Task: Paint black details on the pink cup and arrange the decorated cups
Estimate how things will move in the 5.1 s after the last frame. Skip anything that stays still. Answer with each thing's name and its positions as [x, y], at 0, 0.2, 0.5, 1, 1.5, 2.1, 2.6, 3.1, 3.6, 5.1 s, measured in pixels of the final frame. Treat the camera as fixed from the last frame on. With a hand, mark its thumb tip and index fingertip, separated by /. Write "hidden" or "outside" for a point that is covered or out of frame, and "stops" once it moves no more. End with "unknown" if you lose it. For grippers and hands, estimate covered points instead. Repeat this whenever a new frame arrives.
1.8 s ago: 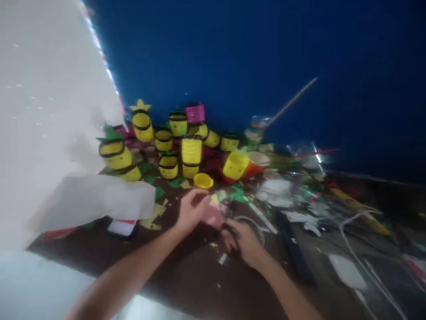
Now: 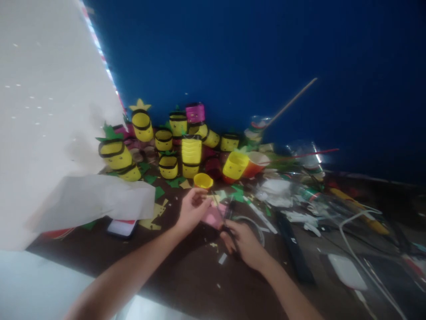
left hand: [213, 198]/[207, 193] [216, 203]/[210, 195] [217, 204]/[210, 194] [217, 203]/[209, 194] [217, 202]/[209, 194] [217, 203]/[209, 194] [216, 201]/[208, 193] [217, 205]/[210, 193] stops
right hand: [215, 234]/[222, 239] [215, 233]/[222, 238] [216, 233]/[223, 238] [216, 234]/[224, 239] [216, 234]/[222, 238] [216, 234]/[224, 239] [215, 234]/[223, 238] [222, 228]/[225, 237] [223, 228]/[225, 238] [218, 231]/[227, 240]

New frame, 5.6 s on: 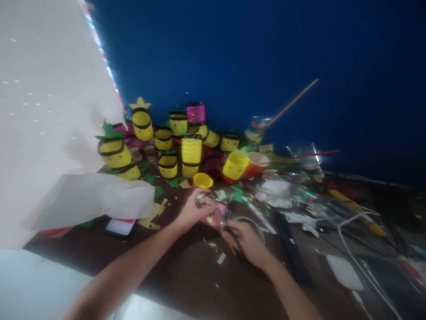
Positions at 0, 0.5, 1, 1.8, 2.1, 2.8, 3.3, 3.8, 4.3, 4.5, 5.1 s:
black-handled scissors: [226, 227] [225, 227] [225, 226] [225, 227] [225, 227] [229, 223] [236, 213] [244, 213] [259, 214] [263, 215] [264, 214]
left hand: [218, 207]/[210, 193] [218, 206]/[209, 193] [217, 206]/[209, 192] [217, 206]/[209, 193] [217, 206]/[209, 193] [216, 204]/[207, 192] [212, 209]/[215, 201] [205, 204]/[209, 197] [206, 219]/[211, 197] [197, 214]/[208, 194] [241, 256]/[245, 242]
right hand: [217, 232]/[228, 240] [220, 227]/[229, 240] [218, 230]/[230, 239] [218, 231]/[227, 240] [217, 232]/[229, 241] [220, 226]/[223, 231] [228, 217]/[229, 213] [232, 214]/[232, 211] [252, 214]/[249, 201] [256, 215]/[253, 204] [260, 215]/[257, 206]

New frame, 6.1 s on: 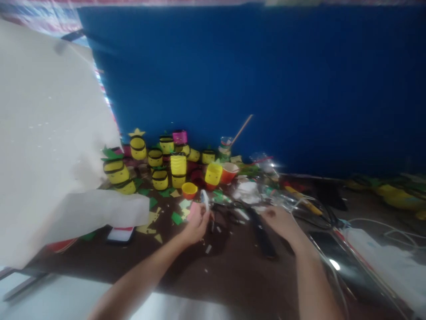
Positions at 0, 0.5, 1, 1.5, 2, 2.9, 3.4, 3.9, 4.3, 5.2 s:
thin white tape roll: [205, 204] [209, 205] [217, 214] [225, 214] [222, 213] [215, 212] [218, 209] [218, 212] [221, 212] [224, 212]
black utility knife with yellow end: [261, 232] [268, 224] [231, 208] [238, 211] [236, 210] [233, 211] [236, 213] [236, 212] [238, 212] [239, 214]
left hand: [208, 211]/[209, 211] [211, 214]/[213, 210] [216, 222]/[218, 221] [219, 229]/[222, 218] [217, 226]/[220, 224] [220, 230]/[220, 226] [219, 227]/[221, 223] [221, 231]/[221, 225] [218, 224]/[220, 223] [219, 225]/[220, 222]
right hand: [258, 212]/[262, 217] [262, 227]/[265, 226] [219, 206]/[225, 207] [234, 201]/[237, 210] [235, 198]/[234, 209] [220, 214]/[225, 208] [221, 215]/[227, 209] [223, 210]/[227, 207] [229, 205]/[231, 212] [233, 203]/[232, 208]

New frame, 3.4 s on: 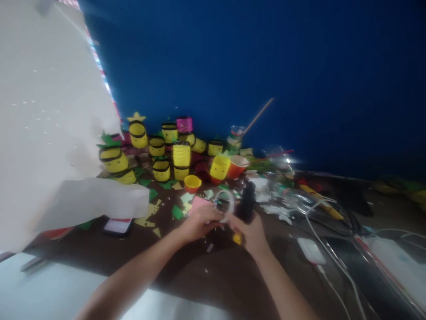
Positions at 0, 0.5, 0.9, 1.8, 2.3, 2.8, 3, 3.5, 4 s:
thin white tape roll: [224, 206] [223, 210] [227, 210] [230, 210] [230, 214] [230, 214] [230, 214] [229, 213] [226, 213]
left hand: [223, 226]/[226, 221] [225, 231]/[226, 224] [223, 224]/[225, 222] [224, 225]/[225, 221] [225, 228]/[225, 225] [222, 224]/[224, 226] [222, 223]/[223, 227] [220, 221]/[222, 226] [219, 220]/[219, 226]
right hand: [227, 214]/[234, 207] [230, 209]/[234, 205] [237, 204]/[239, 210] [242, 201]/[240, 206] unknown

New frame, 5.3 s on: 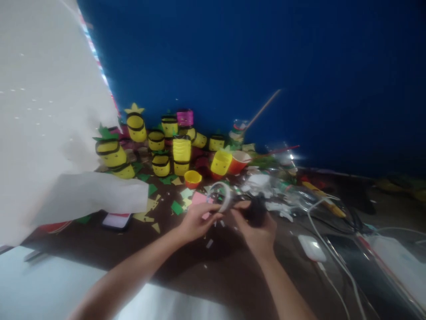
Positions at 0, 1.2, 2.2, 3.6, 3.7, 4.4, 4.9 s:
thin white tape roll: [219, 198] [218, 202] [195, 183] [190, 178] [194, 181] [213, 204] [214, 206]
black utility knife with yellow end: [256, 213] [246, 207] [226, 209] [239, 201] stops
left hand: [221, 216]/[225, 210] [219, 217]/[218, 217] [198, 190]/[203, 189] [189, 184]/[194, 187] [195, 188]/[199, 190] [216, 215]/[215, 218] [218, 214]/[217, 218]
right hand: [231, 208]/[238, 207] [233, 207]/[239, 204] [230, 213]/[225, 201] [243, 207]/[241, 195] [245, 208]/[244, 199] [228, 211]/[224, 211] [228, 211]/[226, 213]

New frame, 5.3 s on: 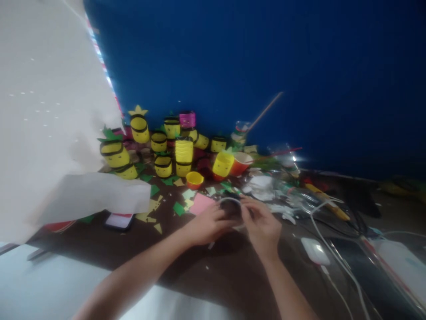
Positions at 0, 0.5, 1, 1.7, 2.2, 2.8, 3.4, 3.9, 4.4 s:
left hand: [230, 231]/[235, 224] [200, 199]/[202, 199] [200, 199]/[206, 199] [213, 199]/[213, 200] [216, 202]/[214, 200] [220, 209]/[218, 205] [221, 210]/[219, 206] [221, 212]/[220, 214] [220, 211]/[219, 214]
right hand: [243, 207]/[241, 207] [235, 206]/[233, 207] [230, 207]/[228, 207] [225, 209]/[224, 208] [224, 209]/[223, 209] [220, 211]/[220, 213] stops

